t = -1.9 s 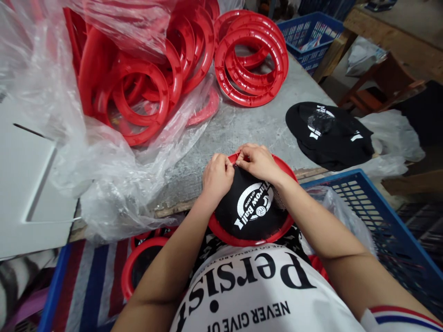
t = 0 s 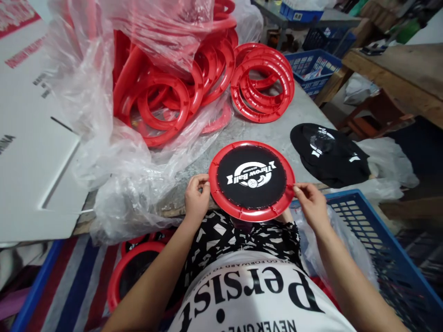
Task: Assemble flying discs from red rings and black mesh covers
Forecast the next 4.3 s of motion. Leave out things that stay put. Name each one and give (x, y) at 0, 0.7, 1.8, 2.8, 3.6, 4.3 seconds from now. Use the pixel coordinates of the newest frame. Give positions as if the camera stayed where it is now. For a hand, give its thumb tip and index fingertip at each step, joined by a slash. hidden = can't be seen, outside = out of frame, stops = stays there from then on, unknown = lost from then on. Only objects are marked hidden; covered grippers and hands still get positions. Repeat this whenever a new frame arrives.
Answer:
red ring with black mesh cover: (251, 181) (235, 172) (236, 173) stops
red plastic ring: (262, 89) (262, 89) (262, 89) (262, 89) (265, 88) (374, 110)
right hand: (293, 188)/(292, 187) (288, 175)/(285, 180) (286, 178)/(281, 182) (269, 141)/(266, 133) (265, 114)/(262, 111) (391, 154)/(386, 146)

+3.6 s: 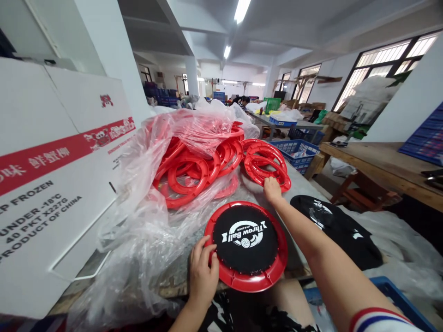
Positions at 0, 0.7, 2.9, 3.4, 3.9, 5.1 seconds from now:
red plastic ring: (267, 167) (349, 196) (280, 179) (272, 179) stops
red plastic ring: (188, 175) (188, 175) (189, 175) (187, 170) (205, 189) (307, 212)
left hand: (212, 253)/(216, 247) (211, 253)/(212, 244) (196, 198)/(192, 193) (188, 190)/(186, 189) (206, 222)/(208, 218) (214, 275)/(213, 247)
right hand: (268, 185)/(265, 183) (378, 237)/(371, 228) (296, 189)/(291, 187) (281, 191)/(278, 196) (278, 181)/(271, 187) (312, 253)/(307, 225)

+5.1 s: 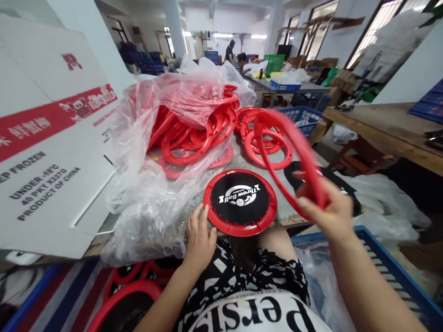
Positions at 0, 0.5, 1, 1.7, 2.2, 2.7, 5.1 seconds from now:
red ring with black mesh cover: (240, 201) (239, 200) (240, 201) (240, 208) (235, 249) (227, 265) (318, 293)
red plastic ring: (289, 166) (243, 196) (240, 199) (241, 208) (240, 257) (229, 267) outside
left hand: (211, 226)/(208, 205) (211, 230)/(205, 210) (215, 226)/(208, 207) (211, 233)/(218, 215) (183, 254)/(176, 236) (195, 261)/(188, 244) outside
right hand: (289, 200)/(289, 179) (233, 230)/(234, 208) (230, 234)/(230, 212) (239, 240)/(229, 225) (340, 254)/(357, 210) (274, 239)/(265, 248) (335, 299)/(316, 251)

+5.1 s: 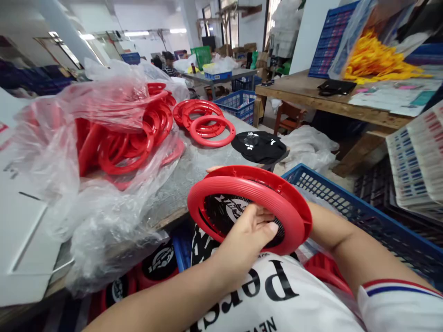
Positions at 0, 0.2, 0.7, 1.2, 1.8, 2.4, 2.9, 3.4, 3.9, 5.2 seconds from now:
red ring with black mesh cover: (252, 203) (241, 205) (229, 229) (222, 207) (198, 190) (208, 211) (201, 203) (214, 216) (218, 217) (221, 224)
red plastic ring: (246, 215) (234, 218) (227, 241) (227, 220) (222, 234) (217, 231) (217, 228) (220, 231) (224, 234) (225, 235)
left hand: (282, 223)/(278, 205) (247, 248)/(257, 237) (196, 245)/(195, 245) (210, 239)/(203, 238) (182, 215)/(186, 185) (194, 219)/(209, 207) (194, 221)/(204, 203) (209, 249)/(212, 216) (209, 257)/(214, 215) (212, 258)/(219, 224)
right hand: (233, 186)/(226, 171) (213, 193)/(194, 187) (194, 242)/(181, 238) (247, 208)/(245, 199) (245, 224)/(246, 223) (243, 220)/(242, 214) (249, 215)/(245, 211) (242, 217)/(240, 208) (246, 220)/(247, 211) (243, 224)/(243, 210)

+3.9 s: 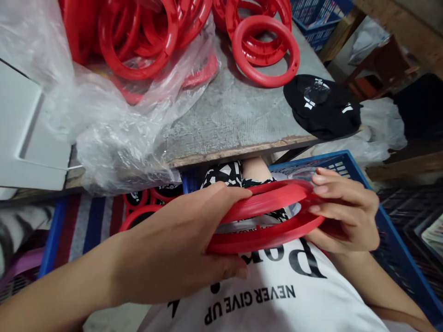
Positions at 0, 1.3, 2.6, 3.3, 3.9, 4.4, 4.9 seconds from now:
red ring with black mesh cover: (259, 201) (263, 214) (259, 211) (262, 208) (262, 204) (276, 181) (269, 178)
red plastic ring: (264, 231) (266, 234) (262, 226) (264, 221) (264, 214) (276, 190) (269, 185)
left hand: (242, 260)/(257, 201) (245, 262)/(263, 217) (243, 243)/(253, 213) (252, 230)/(264, 210) (253, 226)/(260, 205) (252, 199)/(257, 180) (231, 182)/(230, 160)
right hand: (295, 220)/(308, 214) (291, 224)/(310, 217) (284, 219)/(305, 206) (294, 217)/(302, 196) (292, 215)/(301, 189) (301, 195)/(297, 177) (327, 183)/(312, 176)

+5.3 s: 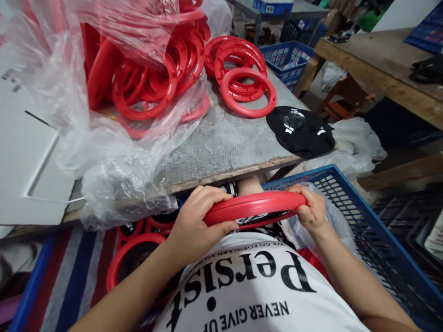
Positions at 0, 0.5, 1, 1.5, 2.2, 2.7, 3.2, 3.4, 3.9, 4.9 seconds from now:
red ring with black mesh cover: (255, 206) (261, 202) (272, 195) (250, 200) (248, 193) (245, 196) (253, 187) (251, 191) (251, 192) (247, 194)
red plastic ring: (255, 211) (262, 207) (273, 200) (251, 204) (249, 198) (247, 201) (255, 191) (253, 196) (252, 197) (248, 201)
left hand: (237, 220)/(232, 200) (248, 206)/(245, 194) (258, 202)/(258, 186) (239, 198)/(237, 191) (233, 200)/(231, 185) (233, 201)/(230, 192) (241, 201)/(239, 187) (234, 201)/(231, 189) (250, 202)/(245, 194) (246, 205)/(244, 190)
right hand: (300, 210)/(289, 199) (303, 196)/(288, 184) (316, 167)/(301, 178) (292, 177)/(272, 186) (295, 170)/(277, 180) (288, 171)/(271, 180) (290, 159)/(276, 172) (300, 165)/(283, 177) (258, 173)/(262, 183) (259, 176)/(263, 183)

